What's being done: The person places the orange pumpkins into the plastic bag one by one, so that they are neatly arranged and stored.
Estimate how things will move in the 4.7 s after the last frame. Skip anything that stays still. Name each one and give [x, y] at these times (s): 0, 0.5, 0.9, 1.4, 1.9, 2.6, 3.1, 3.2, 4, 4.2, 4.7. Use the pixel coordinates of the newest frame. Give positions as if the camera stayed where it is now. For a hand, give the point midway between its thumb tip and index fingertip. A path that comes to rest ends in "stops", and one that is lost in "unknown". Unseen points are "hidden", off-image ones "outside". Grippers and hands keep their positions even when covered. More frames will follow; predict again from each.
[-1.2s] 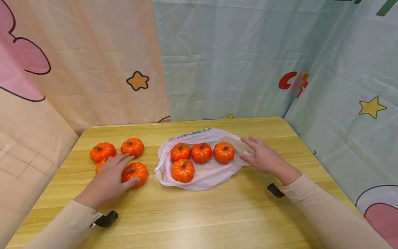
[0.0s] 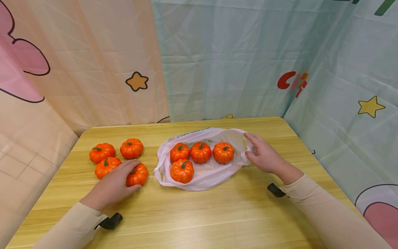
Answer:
small orange pumpkin: [136, 174] [136, 175] [132, 170] [145, 163] [175, 161] [200, 161] [204, 164] stops
left hand: [138, 174] [138, 174] [134, 170] [147, 165] [177, 161] [204, 164] [207, 167] [207, 167] [208, 168] [207, 169] [205, 168]

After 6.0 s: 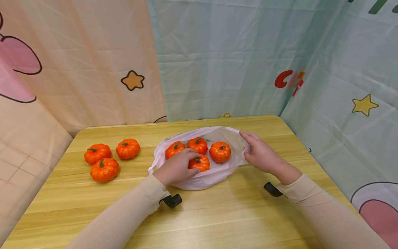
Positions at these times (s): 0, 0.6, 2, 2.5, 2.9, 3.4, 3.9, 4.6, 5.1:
left hand: [199, 165] [197, 165] [180, 156] [117, 150] [107, 162] [109, 167] [108, 168] stops

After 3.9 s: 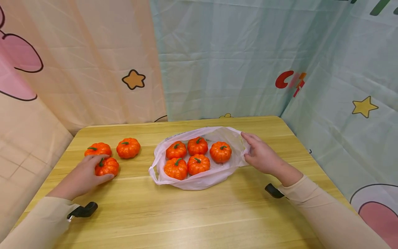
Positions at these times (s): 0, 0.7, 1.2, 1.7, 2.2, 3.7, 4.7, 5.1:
small orange pumpkin: [107, 167] [105, 169] [106, 168] [116, 163] [137, 156] [212, 151] [226, 159] [227, 161]
left hand: [109, 167] [106, 168] [106, 168] [116, 162] [136, 157] [214, 151] [228, 160] [229, 161]

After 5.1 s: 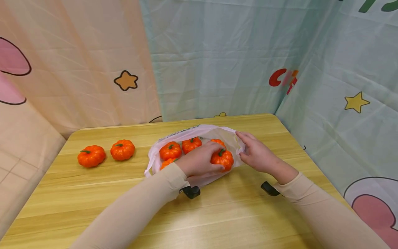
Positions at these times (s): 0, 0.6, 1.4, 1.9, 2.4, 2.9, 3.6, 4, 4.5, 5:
left hand: [224, 160] [223, 160] [220, 162] [218, 161] [215, 163] [215, 163] [215, 163] [215, 163] [211, 157] [156, 141]

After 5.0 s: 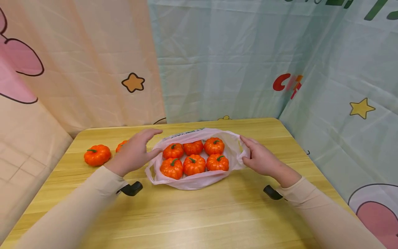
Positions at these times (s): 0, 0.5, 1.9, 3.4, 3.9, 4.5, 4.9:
small orange pumpkin: [98, 156] [98, 156] [100, 154] [101, 154] [100, 154] [101, 146] [117, 143]
left hand: [160, 141] [112, 142] [101, 154] [101, 154] [101, 154] [102, 146] [117, 145]

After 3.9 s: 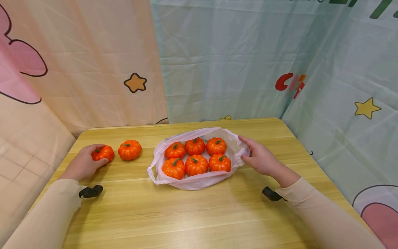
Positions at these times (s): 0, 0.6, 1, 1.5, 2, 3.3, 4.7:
small orange pumpkin: [103, 154] [104, 146] [119, 143] [147, 145] [173, 149] [184, 149] [185, 150]
left hand: [103, 154] [104, 146] [119, 145] [147, 149] [174, 152] [187, 150] [187, 150]

